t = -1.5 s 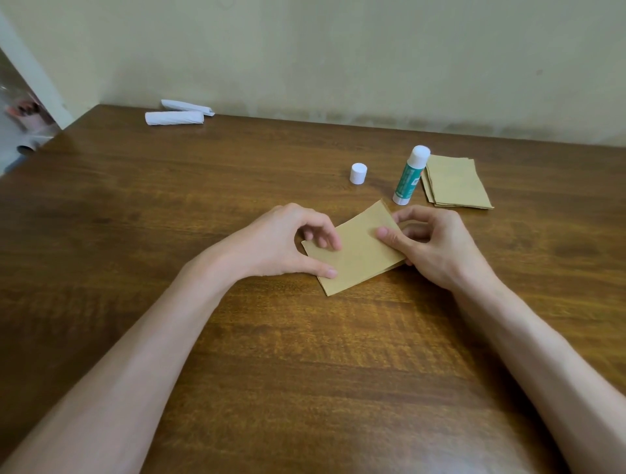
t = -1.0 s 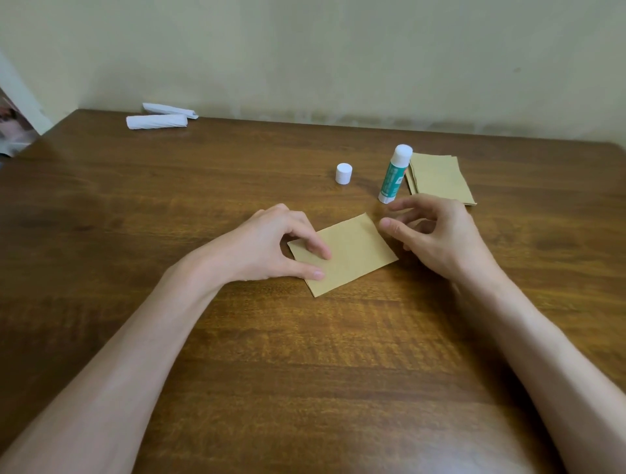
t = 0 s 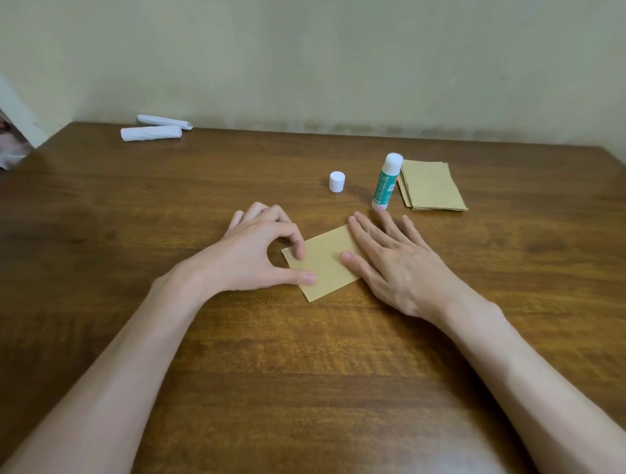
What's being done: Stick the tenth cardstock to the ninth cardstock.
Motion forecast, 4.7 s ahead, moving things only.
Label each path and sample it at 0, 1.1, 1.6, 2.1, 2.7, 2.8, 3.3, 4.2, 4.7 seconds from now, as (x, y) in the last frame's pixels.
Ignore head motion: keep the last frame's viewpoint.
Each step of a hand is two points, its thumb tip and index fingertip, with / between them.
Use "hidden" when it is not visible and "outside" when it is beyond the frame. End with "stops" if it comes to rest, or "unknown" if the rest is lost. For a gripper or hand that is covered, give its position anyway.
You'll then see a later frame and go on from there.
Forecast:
tan cardstock sheet: (335, 258) (337, 260) (338, 264) (328, 260) (348, 257) (352, 259) (349, 258) (336, 243) (349, 249)
left hand: (317, 282)/(302, 261) (317, 275)/(315, 226) (319, 281)/(320, 221) (327, 287)/(321, 240) (323, 224)/(323, 220) (329, 225)/(330, 220) (333, 227)/(333, 221) (324, 216)/(320, 209) (338, 233)/(334, 227)
right hand: (346, 254)/(350, 214) (335, 292)/(334, 223) (348, 284)/(354, 239) (332, 286)/(339, 230) (348, 235)/(353, 223) (343, 234)/(349, 223) (349, 230)/(353, 229) (375, 215)/(373, 216) (345, 226)/(350, 229)

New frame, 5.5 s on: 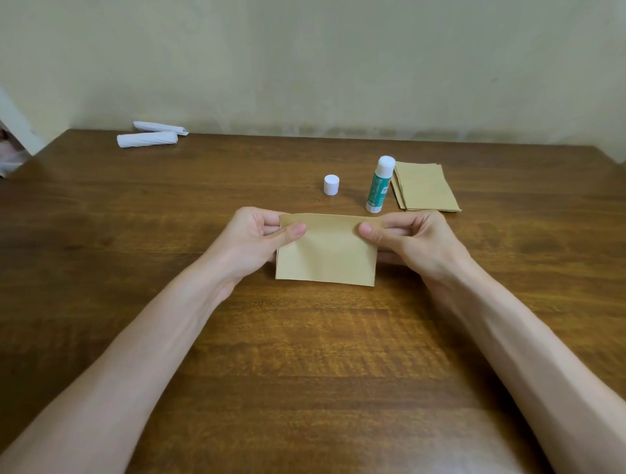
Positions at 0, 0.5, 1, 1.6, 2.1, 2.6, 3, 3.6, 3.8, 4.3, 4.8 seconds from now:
tan cardstock sheet: (328, 249) (332, 246) (340, 243) (338, 237) (334, 239) (342, 236) (340, 233) (329, 229) (332, 229) (337, 227) (332, 223)
left hand: (305, 226)/(312, 224) (328, 234)/(325, 228) (325, 231)/(324, 229) (306, 219)/(317, 232) (330, 236)/(326, 226) (328, 235)/(327, 231) (314, 231)/(320, 227) (316, 231)/(313, 216) (324, 235)/(318, 219) (323, 237)/(317, 229) (314, 231)/(311, 226)
right hand: (361, 227)/(356, 228) (351, 224)/(347, 223) (343, 231)/(346, 227) (365, 222)/(367, 232) (338, 234)/(341, 231) (339, 232)/(345, 225) (353, 229)/(353, 231) (352, 222)/(363, 238) (339, 233)/(340, 222) (347, 231)/(347, 227) (359, 225)/(365, 242)

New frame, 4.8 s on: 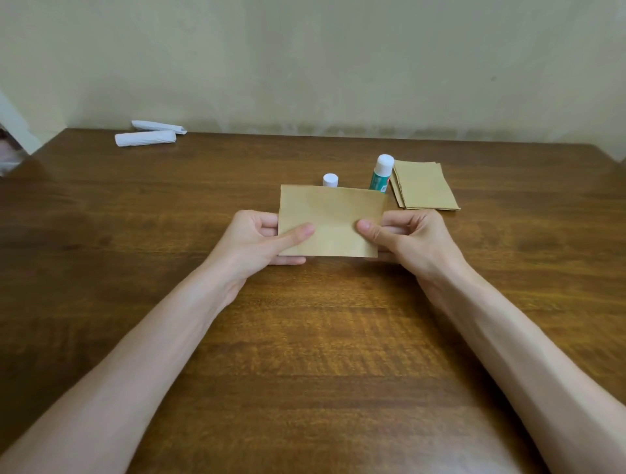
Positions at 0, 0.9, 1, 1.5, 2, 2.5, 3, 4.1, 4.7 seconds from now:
tan cardstock sheet: (331, 222) (334, 224) (326, 220) (340, 211) (333, 213) (338, 205) (326, 203) (331, 207) (369, 230)
left hand: (313, 230)/(310, 224) (324, 238)/(315, 230) (319, 235)/(311, 226) (321, 228)/(319, 220) (323, 240)/(318, 238) (312, 230)/(310, 226) (327, 237)/(319, 230) (314, 225)/(311, 224) (311, 213)/(315, 207)
right hand: (358, 224)/(365, 240) (347, 237)/(346, 236) (350, 235)/(348, 238) (346, 232)/(346, 230) (344, 241)/(344, 243) (361, 233)/(356, 236) (345, 234)/(343, 235) (360, 230)/(361, 235) (408, 226)/(405, 229)

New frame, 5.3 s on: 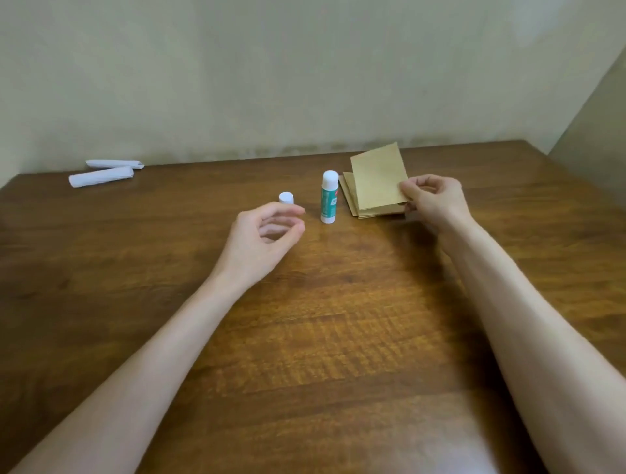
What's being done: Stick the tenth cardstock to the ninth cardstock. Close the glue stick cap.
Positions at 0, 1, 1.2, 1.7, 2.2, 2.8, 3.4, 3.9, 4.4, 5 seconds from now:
tan cardstock sheet: (379, 177) (376, 190) stops
green and white glue stick: (330, 197) (325, 199) (291, 217) (251, 231) (243, 227) (241, 226) (241, 226) (226, 229) (219, 223) (231, 231)
white glue stick cap: (286, 198) (286, 198) (286, 198) (286, 198) (286, 198) (286, 198) (286, 198) (286, 198) (284, 200) (298, 210)
left hand: (302, 226)/(303, 212) (276, 231)/(279, 215) (272, 227)/(268, 204) (259, 223)/(266, 214) (254, 219)/(262, 211) (252, 220)/(259, 211) (251, 221)/(257, 210) (237, 213)/(246, 211) (243, 219)/(234, 200) (257, 233)/(254, 213)
right hand: (404, 181)/(402, 184) (317, 211)/(330, 202) (291, 233)/(296, 219) (287, 235)/(283, 246) (294, 227)/(290, 237) (294, 233)/(289, 235) (294, 234)/(289, 234) (291, 230)/(294, 212) (286, 211)/(286, 187) (300, 218)/(303, 201)

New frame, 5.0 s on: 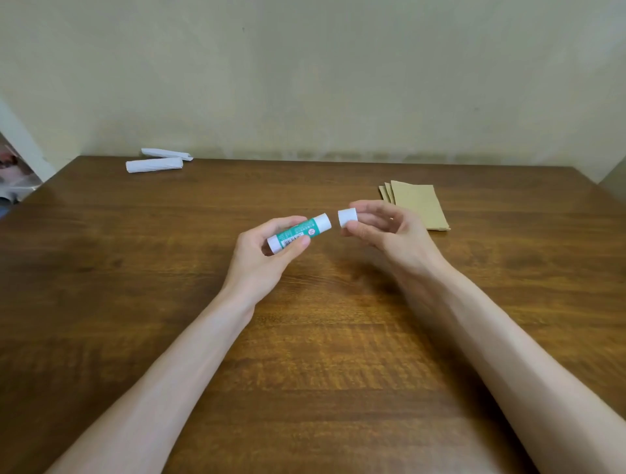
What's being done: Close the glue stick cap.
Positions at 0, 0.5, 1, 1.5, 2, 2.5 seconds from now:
green and white glue stick: (299, 233) (307, 241) (307, 252) (305, 254) (318, 237) (316, 226)
white glue stick cap: (347, 217) (338, 234) (335, 247) (333, 252) (325, 219) (316, 207)
left hand: (305, 236)/(304, 216) (312, 248)/(316, 225) (310, 261)/(318, 242) (309, 262)/(317, 242) (325, 248)/(318, 227) (327, 239)/(313, 212)
right hand: (348, 225)/(351, 209) (344, 242)/(342, 222) (343, 258)/(345, 245) (339, 262)/(343, 252) (333, 236)/(335, 206) (340, 244)/(336, 222)

